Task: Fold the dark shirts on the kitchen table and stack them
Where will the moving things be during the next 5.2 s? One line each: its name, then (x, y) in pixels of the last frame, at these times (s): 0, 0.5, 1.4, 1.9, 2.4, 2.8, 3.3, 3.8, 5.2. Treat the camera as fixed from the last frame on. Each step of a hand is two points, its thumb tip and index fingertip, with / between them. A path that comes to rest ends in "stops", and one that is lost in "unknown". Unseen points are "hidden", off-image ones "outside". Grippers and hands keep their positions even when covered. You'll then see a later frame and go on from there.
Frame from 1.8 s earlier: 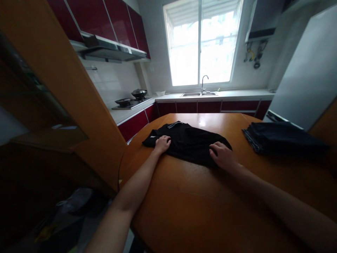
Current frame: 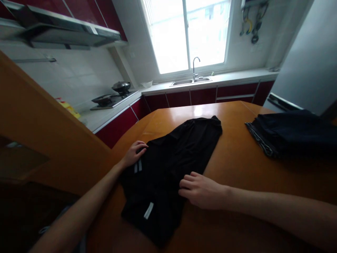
black polo shirt with striped sleeve: (174, 160) (193, 172) (192, 164) (190, 162) (190, 157) (191, 156) (193, 156) (193, 156) (198, 158)
left hand: (146, 148)/(148, 147) (158, 181)/(162, 171) (159, 121)/(159, 123) (162, 119)/(160, 116) (161, 115)/(159, 109) (169, 115)/(165, 108) (174, 120)/(172, 118) (181, 142)/(183, 138) (144, 195)/(145, 171)
right hand: (187, 199)/(183, 197) (240, 192)/(235, 202) unknown

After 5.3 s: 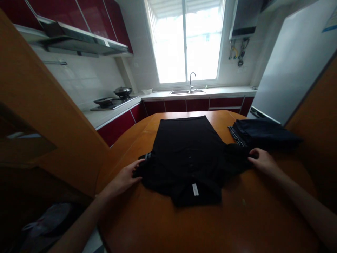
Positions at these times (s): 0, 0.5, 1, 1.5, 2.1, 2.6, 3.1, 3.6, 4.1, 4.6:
black polo shirt with striped sleeve: (189, 151) (189, 150) (189, 150) (190, 152) (188, 164) (188, 161) (186, 164) stops
left hand: (142, 177)/(145, 160) (126, 164)/(129, 157) (155, 194)/(163, 177) (173, 197)/(185, 191) (153, 163)/(157, 159) (137, 169)/(133, 168) (154, 162)/(154, 153) (172, 159)/(171, 152) unknown
right hand: (250, 158)/(250, 155) (248, 157)/(248, 155) (225, 181)/(219, 174) (223, 198)/(214, 194) (204, 177)/(201, 177) (210, 164)/(207, 164) (204, 171)/(201, 161) (226, 154)/(229, 149) (256, 172)/(255, 165) (203, 169)/(201, 157)

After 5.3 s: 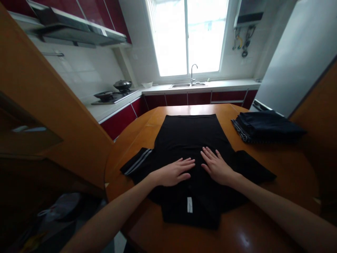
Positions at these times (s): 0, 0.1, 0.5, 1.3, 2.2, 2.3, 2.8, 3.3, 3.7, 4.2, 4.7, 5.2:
left hand: (190, 176)/(197, 163) (191, 187)/(201, 173) (181, 161)/(183, 150) unknown
right hand: (202, 163)/(200, 151) (199, 166)/(195, 154) (197, 174)/(192, 160) (208, 153)/(212, 143) (194, 135)/(193, 127) (189, 136)/(188, 129) (198, 123)/(198, 118) (203, 117)/(205, 113) (208, 117)/(210, 114) (196, 121)/(198, 117) (189, 129)/(188, 125) (197, 137)/(197, 131)

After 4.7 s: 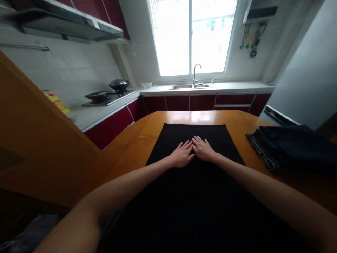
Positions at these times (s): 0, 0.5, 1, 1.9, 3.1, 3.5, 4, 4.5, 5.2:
left hand: (196, 153)/(195, 143) (193, 171)/(193, 156) (205, 228)/(207, 196) unknown
right hand: (193, 145)/(192, 138) (205, 160)/(204, 150) (207, 220)/(202, 193) (209, 223)/(204, 195) unknown

